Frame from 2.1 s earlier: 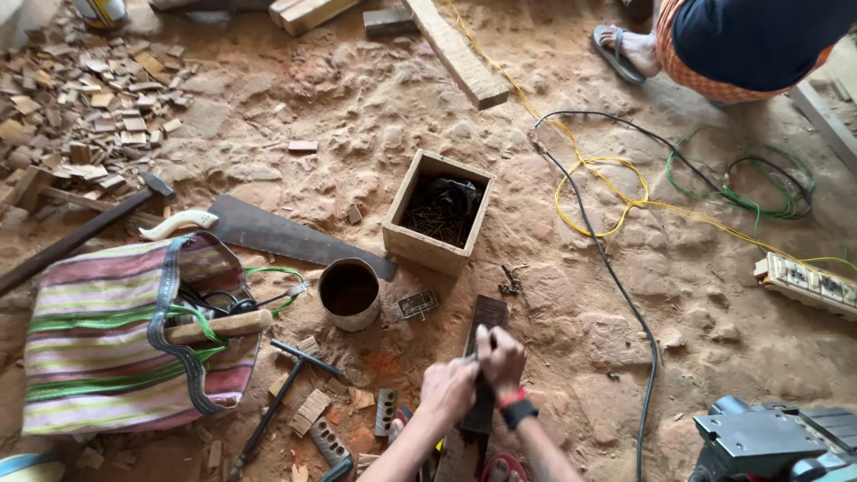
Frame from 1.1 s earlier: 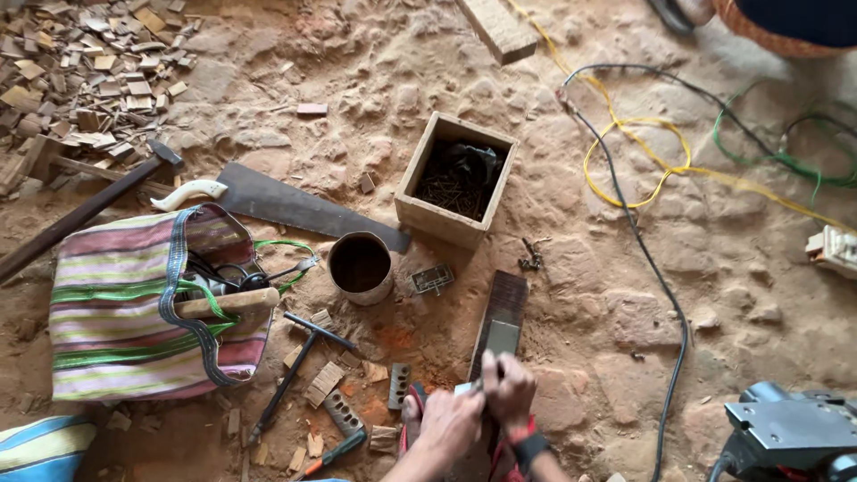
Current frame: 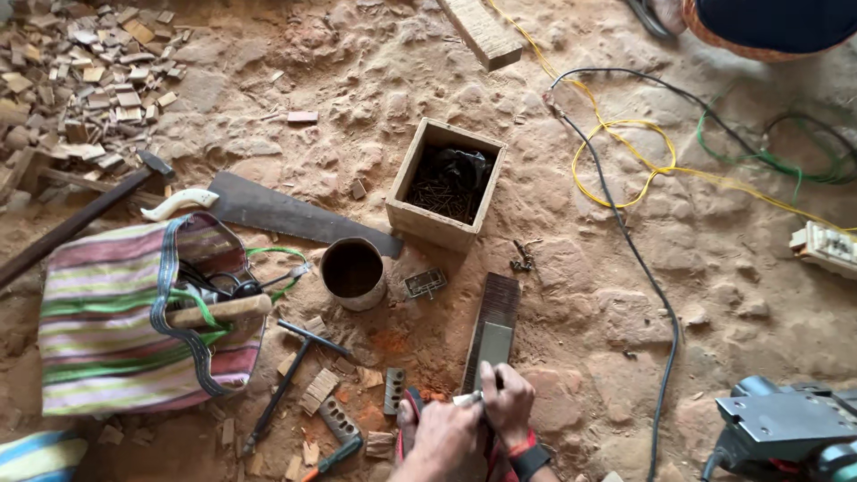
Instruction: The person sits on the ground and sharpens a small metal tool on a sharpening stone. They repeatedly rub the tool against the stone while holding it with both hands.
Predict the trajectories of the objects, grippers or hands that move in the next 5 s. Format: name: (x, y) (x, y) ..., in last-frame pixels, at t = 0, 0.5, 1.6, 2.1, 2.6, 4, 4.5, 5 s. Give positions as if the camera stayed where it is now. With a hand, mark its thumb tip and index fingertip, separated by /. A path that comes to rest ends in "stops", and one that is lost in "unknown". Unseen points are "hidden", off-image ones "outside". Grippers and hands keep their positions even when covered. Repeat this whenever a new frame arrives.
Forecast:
small metal blade: (473, 396) (473, 373) (470, 356) (486, 332) (485, 325) (470, 395) (472, 365) (484, 330)
left hand: (474, 416)/(478, 410) (475, 399)/(480, 386) (470, 374)/(475, 363) (477, 354)/(479, 353) (478, 345)/(482, 344) (472, 422)/(477, 409) (471, 389)/(476, 385) (480, 352)/(485, 350)
right hand: (485, 355)/(494, 378) (485, 333)/(493, 358) (484, 314)/(494, 334) (495, 295)/(504, 317) (498, 285)/(504, 304) (486, 353)/(493, 370) (483, 324)/(494, 343) (492, 292)/(500, 312)

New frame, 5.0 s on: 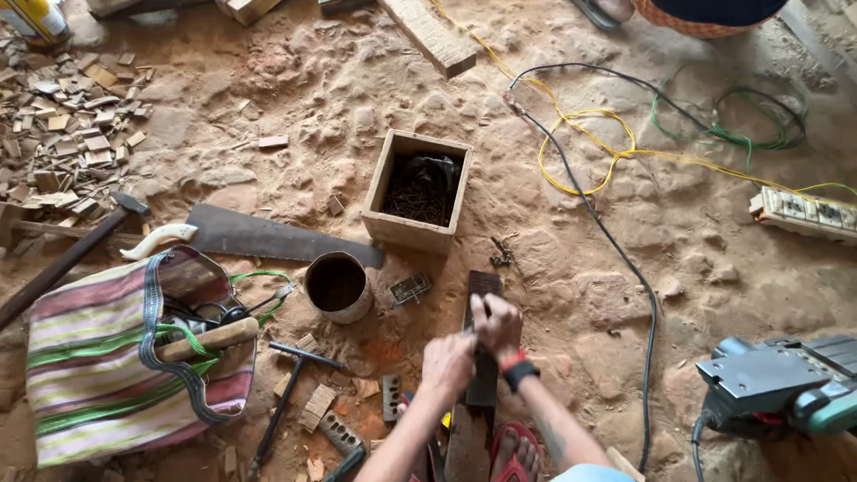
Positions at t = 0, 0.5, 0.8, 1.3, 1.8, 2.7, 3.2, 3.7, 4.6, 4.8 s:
small metal blade: (470, 331) (472, 327) (453, 406) (455, 392) (454, 372) (465, 344) (460, 365) (461, 388) (458, 349) (450, 398)
left hand: (469, 353)/(473, 351) (469, 352)/(468, 349) (455, 433)/(462, 401) (457, 418)/(461, 398) (453, 396)/(454, 387) (463, 368)/(464, 365) (467, 398)/(470, 378) (463, 413)/(468, 404) (452, 375)/(457, 355) (448, 427)/(458, 401)
right hand: (473, 292)/(483, 311) (472, 288)/(482, 304) (465, 362)/(476, 383) (466, 351)/(475, 368) (465, 329)/(475, 346) (473, 310)/(483, 327) (473, 327)/(478, 341) (470, 349)/(484, 369) (469, 311)/(477, 329) (463, 357)/(474, 376)

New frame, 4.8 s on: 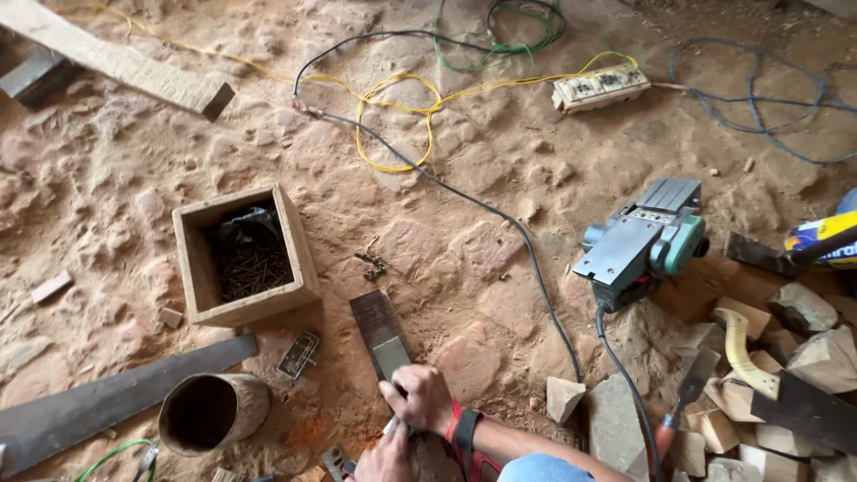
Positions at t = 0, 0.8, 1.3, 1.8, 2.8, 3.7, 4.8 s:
small metal blade: (395, 422) (375, 356) (373, 367) (381, 395) (401, 434) (370, 366) (366, 364)
left hand: (410, 444)/(408, 414) (382, 380)/(383, 365) (384, 386)/(386, 380) (398, 418)/(395, 405) (419, 450)/(412, 438) (385, 385)/(385, 378) (378, 380)/(375, 378)
right hand: (381, 383)/(402, 391) (358, 321)/(376, 328) (357, 330)/(380, 340) (364, 354)/(390, 364) (387, 389)/(410, 401) (357, 326)/(376, 338) (349, 326)/(366, 334)

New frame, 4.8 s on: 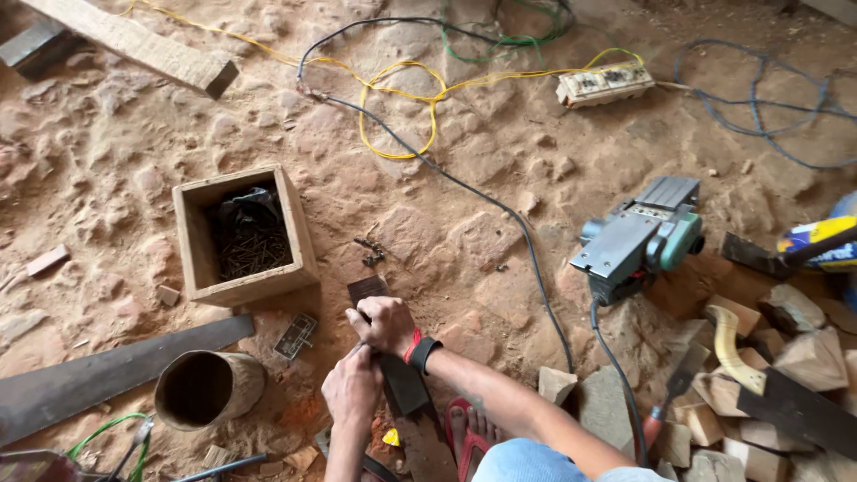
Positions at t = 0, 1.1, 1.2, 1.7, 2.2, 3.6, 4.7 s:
small metal blade: (362, 344) (361, 344) (372, 356) (366, 338) (367, 349) (387, 379) (372, 370)
left hand: (372, 361)/(370, 359) (375, 361)/(375, 357) (382, 373)/(381, 371) (375, 358)/(377, 353) (376, 369)/(378, 366) (404, 394)/(404, 393) (385, 393)/(379, 383)
right hand: (346, 305)/(362, 314) (347, 307)/(364, 316) (354, 322)/(370, 330) (349, 304)/(370, 313) (348, 320)/(369, 328) (374, 340)/(396, 348) (361, 332)/(379, 343)

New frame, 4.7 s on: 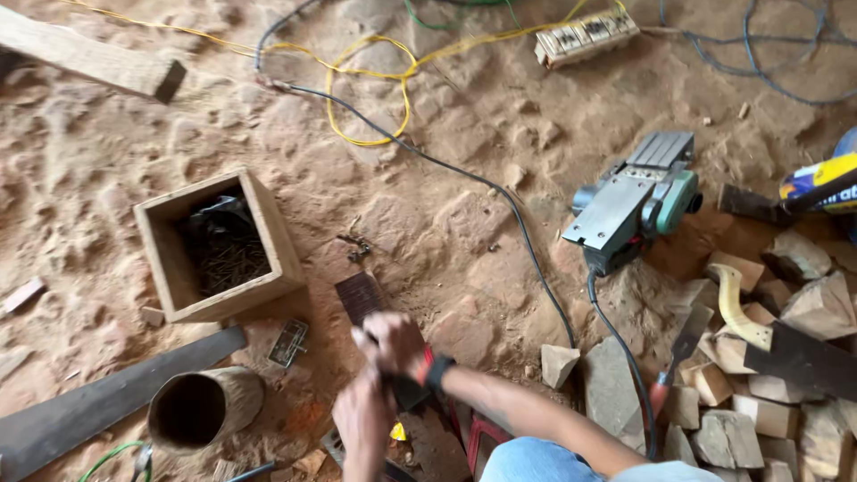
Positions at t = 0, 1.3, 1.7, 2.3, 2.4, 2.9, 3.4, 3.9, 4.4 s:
small metal blade: (371, 364) (390, 415) (369, 359) (365, 363) (383, 402) (364, 370) (358, 346) (358, 348) (366, 356)
left hand: (387, 385)/(380, 376) (410, 427)/(402, 403) (385, 381)/(382, 373) (377, 378)/(373, 378) (396, 420)/(392, 400) (376, 384)/(370, 383) (371, 363)/(370, 362) (369, 368)/(369, 366) (384, 374)/(380, 372)
right hand: (354, 329)/(374, 337) (375, 372)/(399, 380) (347, 328)/(370, 335) (344, 326)/(362, 332) (358, 363)/(377, 368) (342, 331)/(358, 335) (337, 308)/(361, 316) (337, 308)/(361, 317) (349, 315)/(369, 322)

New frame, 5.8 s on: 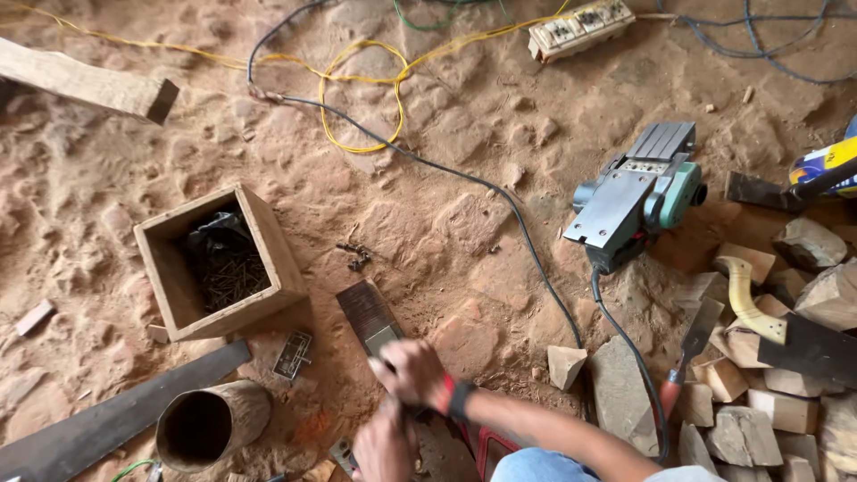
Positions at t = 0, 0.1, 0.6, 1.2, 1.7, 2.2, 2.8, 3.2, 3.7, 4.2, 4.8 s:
small metal blade: (392, 399) (398, 421) (392, 410) (396, 422) (392, 400) (370, 364) (377, 375) (365, 353) (378, 384) (388, 403) (385, 399)
left hand: (406, 415)/(399, 396) (421, 434)/(415, 407) (415, 419)/(409, 398) (418, 427)/(411, 411) (408, 412)/(402, 399) (386, 377)/(379, 373) (393, 390)/(384, 375) (379, 371)/(376, 364) (394, 400)/(387, 390) (409, 418)/(395, 395) (398, 419)/(389, 395)
right hand: (372, 361)/(396, 373) (382, 376)/(402, 385) (377, 372)/(395, 377) (382, 381)/(403, 388) (371, 364)/(392, 370) (353, 333)/(375, 340) (357, 335)/(377, 343) (347, 321)/(365, 326) (366, 344)/(385, 354) (373, 363)/(396, 373) (372, 358)/(391, 361)

